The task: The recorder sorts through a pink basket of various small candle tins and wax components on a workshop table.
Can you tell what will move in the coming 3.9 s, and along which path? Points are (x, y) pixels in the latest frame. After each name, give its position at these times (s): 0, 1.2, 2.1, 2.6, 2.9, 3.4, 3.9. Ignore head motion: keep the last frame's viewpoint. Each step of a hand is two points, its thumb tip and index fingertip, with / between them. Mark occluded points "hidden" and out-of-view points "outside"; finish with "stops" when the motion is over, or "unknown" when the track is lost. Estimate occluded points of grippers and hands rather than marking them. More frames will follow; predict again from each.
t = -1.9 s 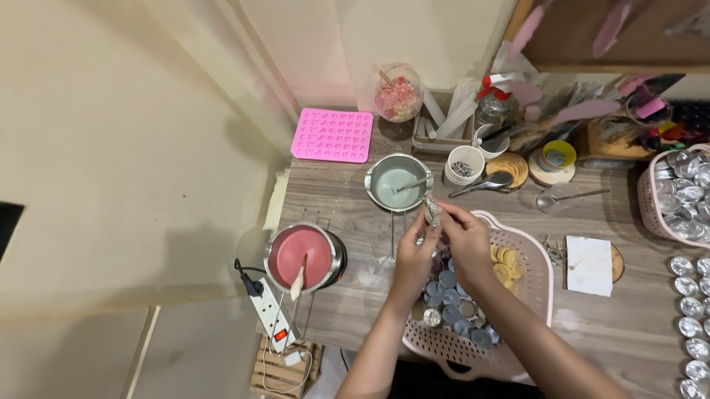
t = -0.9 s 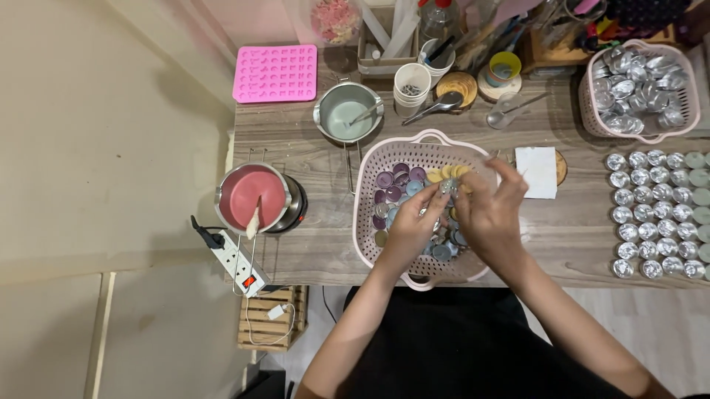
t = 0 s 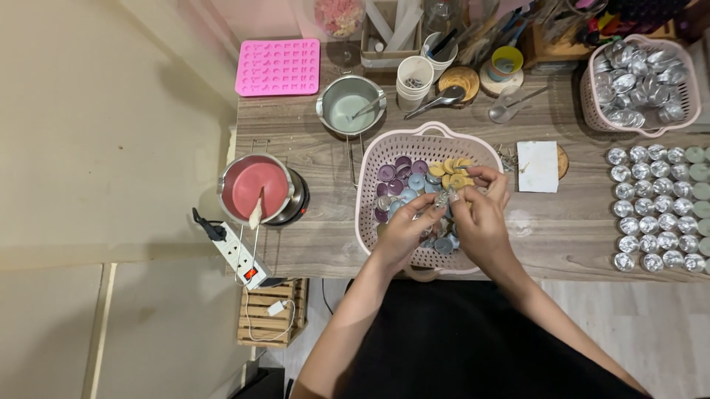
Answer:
bunch of silver tealight tins: (440, 203) (439, 202) (379, 199) (459, 201) (497, 182) (601, 156) hidden
left hand: (441, 208)/(449, 197) (437, 206)/(447, 198) (366, 186)/(391, 180) (454, 187)/(460, 179) (500, 164)/(497, 142) (483, 146)/(487, 157) (472, 161)/(449, 146)
right hand: (453, 200)/(454, 210) (455, 200)/(449, 205) (465, 234)/(470, 235) (489, 187)/(470, 188) (515, 167)/(496, 166) (613, 138)/(595, 143) (658, 80)/(648, 84)

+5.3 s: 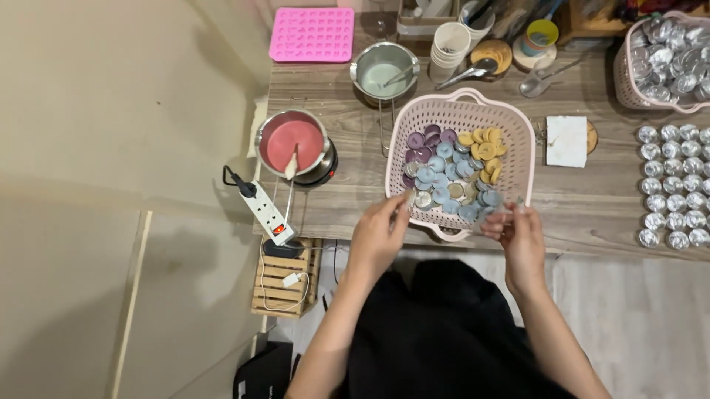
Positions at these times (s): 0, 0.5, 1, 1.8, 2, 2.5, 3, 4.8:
white paper bag: hidden hidden hidden (391, 181) (377, 175) (399, 193) (393, 191) hidden
left hand: (405, 208)/(405, 194) (375, 290)/(372, 274) (368, 278)/(362, 266) (381, 214)/(368, 196) (384, 193)/(377, 186) (375, 204)/(359, 189) (380, 208)/(363, 191) unknown
right hand: (520, 210)/(507, 208) (510, 249)/(493, 250) (480, 289)/(473, 288) (399, 153)/(406, 137) (402, 177)/(399, 167) (399, 184)/(398, 174) (393, 140)/(395, 124) (645, 306)/(579, 292)

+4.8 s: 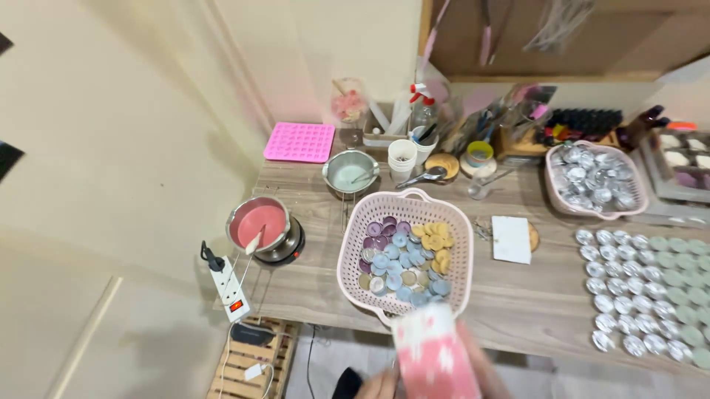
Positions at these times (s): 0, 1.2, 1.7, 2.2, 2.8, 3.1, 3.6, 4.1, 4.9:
pink floral tissue pack: (433, 355) (513, 275) (532, 260) (517, 254) (503, 242) (503, 243) (520, 250) (502, 245) (497, 252)
right hand: (473, 343)/(435, 340) (573, 261)/(536, 246) (568, 256)/(581, 209) (547, 252)/(557, 213) (525, 249)/(542, 197) (523, 243)/(541, 199) (536, 215)/(548, 207) (511, 240)/(514, 194) (506, 220)/(506, 223)

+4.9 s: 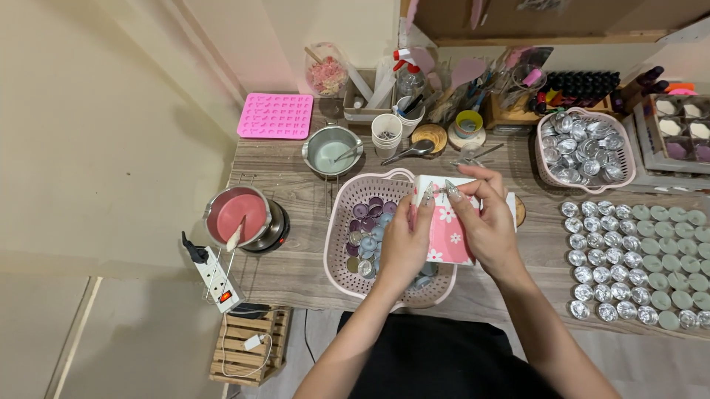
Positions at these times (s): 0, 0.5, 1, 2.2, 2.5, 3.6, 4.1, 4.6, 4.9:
pink floral tissue pack: (446, 219) (395, 195) (516, 186) (528, 151) (520, 160) stops
pink tear-off wrapper strip: hidden hidden hidden hidden hidden (456, 227) (430, 206) (493, 198) (567, 224)
left hand: (429, 204)/(420, 196) (372, 193)/(392, 195) (513, 183)/(510, 186) (527, 157)/(515, 147) (664, 245)/(659, 228) (458, 231)/(459, 223) (431, 216)/(407, 193) (492, 208)/(490, 197) (565, 231)/(564, 220)
right hand: (451, 197)/(452, 199) (492, 264)/(488, 266) (586, 280)/(579, 274) outside (681, 234)/(665, 229) (475, 243)/(457, 243) (652, 314)/(633, 315) outside outside

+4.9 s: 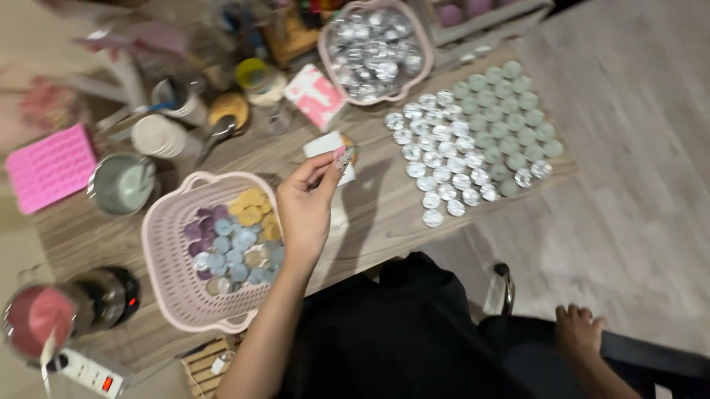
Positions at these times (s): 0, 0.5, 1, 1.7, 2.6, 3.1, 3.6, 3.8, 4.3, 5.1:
large pink perforated basket: (220, 252) (220, 252) (220, 252) (220, 252) (220, 252) (220, 252) (220, 252) (220, 252) (259, 216) (195, 227)
pink tear-off wrapper strip: (339, 154) (476, 132) (414, 137) (140, 190) outside outside outside (32, 204) (99, 215) (19, 190)
black office chair: (577, 360) (599, 340) (575, 331) (436, 295) outside stops
left hand: (338, 165)/(338, 150) (418, 149)/(419, 134) (382, 155)/(382, 142) (237, 194)/(237, 178) (227, 207)/(230, 197) (233, 213)/(243, 200) (230, 219)/(231, 196) (203, 230)/(173, 221) (221, 253)/(214, 250) (241, 236)/(234, 203)
right hand: (563, 329)/(562, 308) (572, 304)/(575, 298) (517, 293)/(518, 285) (498, 279)/(496, 274) (406, 211)/(416, 203) (241, 214)/(239, 218) (315, 185)/(310, 195) (355, 179)/(350, 185) (327, 190)/(326, 199) (332, 191)/(332, 187)

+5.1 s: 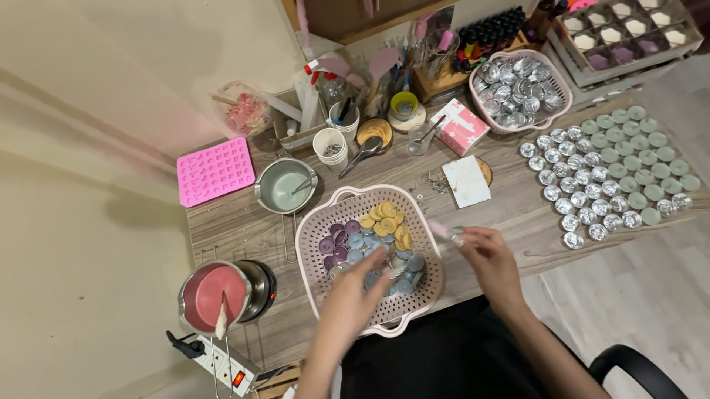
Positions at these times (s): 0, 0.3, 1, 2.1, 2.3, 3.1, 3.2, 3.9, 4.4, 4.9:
pink tear-off wrapper strip: (439, 229) (426, 256) (477, 232) (498, 224) stops
purple tealight in silver tin: hidden hidden hidden hidden hidden hidden (343, 233) (418, 235) (418, 244) (420, 253)
left hand: (393, 275)/(382, 243) (435, 258)/(439, 251) (345, 267)/(325, 252) (337, 264)/(321, 252) (339, 263)/(315, 253) (351, 238)/(342, 230) (350, 235)/(342, 227) (405, 237)/(398, 225) (400, 246)/(414, 241) (405, 254)/(426, 249)
right hand: (462, 245)/(457, 241) (464, 264)/(458, 259) (514, 224)/(516, 229) (511, 206)/(526, 194) (490, 198)/(497, 208) (460, 235)/(464, 230) (461, 230)/(464, 224) (424, 239)/(416, 216) (425, 243)/(418, 234) (428, 247)/(423, 245)

